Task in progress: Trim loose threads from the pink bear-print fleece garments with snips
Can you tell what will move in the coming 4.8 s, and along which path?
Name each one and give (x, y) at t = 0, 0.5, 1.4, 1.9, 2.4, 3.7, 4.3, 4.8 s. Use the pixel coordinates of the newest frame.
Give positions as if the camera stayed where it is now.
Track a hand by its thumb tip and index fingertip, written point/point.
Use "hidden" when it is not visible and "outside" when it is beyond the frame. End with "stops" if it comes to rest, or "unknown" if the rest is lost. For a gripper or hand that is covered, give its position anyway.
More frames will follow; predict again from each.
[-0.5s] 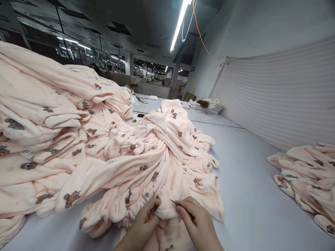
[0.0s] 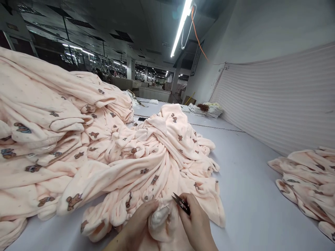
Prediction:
black thread snips: (182, 204) (180, 209) (182, 224) (176, 229) (174, 227) (175, 220) (175, 225) (177, 228)
left hand: (162, 202)/(170, 205) (158, 197)/(170, 203) (157, 221)/(153, 213) (158, 233)/(158, 238) (155, 235)/(158, 235) (151, 214)/(157, 219) (153, 212)/(163, 210) (155, 213)/(166, 213)
right hand: (182, 205)/(179, 202) (177, 206)/(172, 199) (175, 224)/(175, 230) (173, 231)/(169, 225) (172, 227)/(170, 225) (167, 222)/(166, 215) (171, 224)/(166, 218) (171, 224)/(169, 214)

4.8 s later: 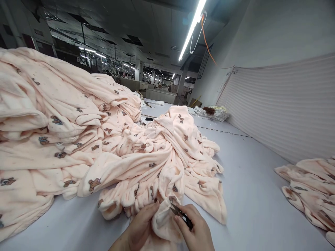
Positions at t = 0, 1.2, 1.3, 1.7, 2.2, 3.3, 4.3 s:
black thread snips: (182, 215) outside outside outside (173, 207) (213, 208) hidden
pink bear-print fleece garment: (171, 167) (169, 169) (170, 169) (170, 167) (170, 165) (173, 164) (175, 173)
left hand: (162, 201)/(172, 201) (143, 214)/(150, 206) (122, 243)/(126, 239) outside (146, 228)/(152, 225) unknown
right hand: (177, 212)/(174, 204) (172, 250)/outside unknown

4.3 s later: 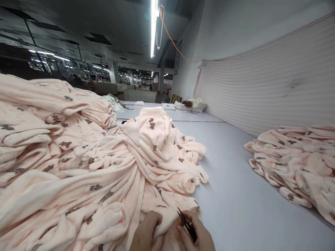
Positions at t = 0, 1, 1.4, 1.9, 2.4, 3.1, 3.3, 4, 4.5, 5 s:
black thread snips: hidden (181, 220) (184, 219) (197, 213) (199, 204) (196, 205) (202, 188) (194, 177) (198, 186) (194, 190)
pink bear-print fleece garment: (147, 174) (147, 174) (147, 173) (147, 171) (147, 168) (149, 163) (149, 163) (150, 159) stops
left hand: (160, 234)/(161, 230) (159, 211)/(168, 219) (162, 211)/(170, 216) (159, 217)/(158, 226) (185, 212)/(186, 211) (181, 198)/(181, 202) (178, 209)/(178, 214) (181, 182)/(185, 182) (180, 180)/(188, 182) (178, 181)/(186, 183)

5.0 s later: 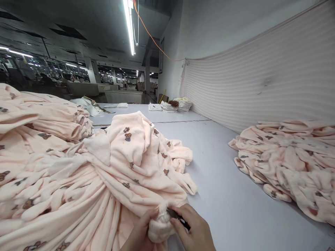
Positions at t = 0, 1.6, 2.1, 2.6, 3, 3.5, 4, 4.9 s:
black thread snips: (179, 218) (164, 230) (172, 208) (178, 209) (173, 205) (172, 211) (172, 215) (179, 210)
pink bear-print fleece garment: (124, 183) (119, 179) (126, 179) (125, 178) (122, 174) stops
left hand: (159, 208)/(169, 209) (138, 222)/(141, 224) unknown
right hand: (174, 218)/(169, 208) (158, 230)/(155, 220) (182, 214)/(174, 206) (172, 209)/(170, 214) (168, 206)/(169, 204) (168, 204)/(169, 205) (166, 217)/(164, 208) (174, 208)/(175, 211)

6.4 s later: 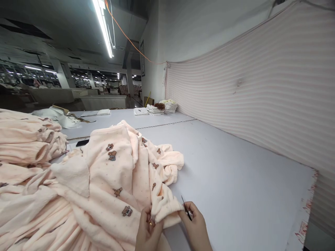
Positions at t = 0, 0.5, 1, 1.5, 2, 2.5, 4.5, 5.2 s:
black thread snips: (186, 209) (179, 221) (177, 234) (175, 231) (180, 221) (177, 231) (187, 200) (181, 202)
left hand: (163, 217)/(159, 208) (157, 222)/(160, 208) (149, 230)/(149, 233) (148, 240)/(148, 245) (164, 230)/(166, 233) (154, 217)/(158, 212) unknown
right hand: (180, 207)/(181, 212) (173, 223)/(172, 217) (169, 237)/(166, 229) (171, 230)/(167, 227) (176, 219)/(177, 222) (172, 232)/(168, 225) (179, 201)/(177, 198) (176, 199)/(177, 201)

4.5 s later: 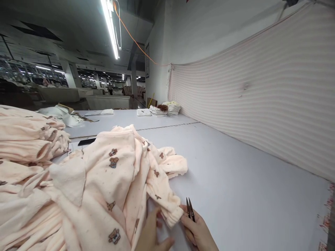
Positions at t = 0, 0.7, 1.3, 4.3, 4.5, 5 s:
black thread snips: (191, 211) (184, 214) (182, 221) (236, 231) (249, 246) outside
pink bear-print fleece garment: (116, 192) (118, 193) (117, 192) (119, 215) (122, 226) (127, 234)
right hand: (181, 212)/(179, 207) (179, 210)/(180, 212) (176, 220)/(172, 211) (237, 236)/(227, 224) (238, 241)/(236, 249) outside

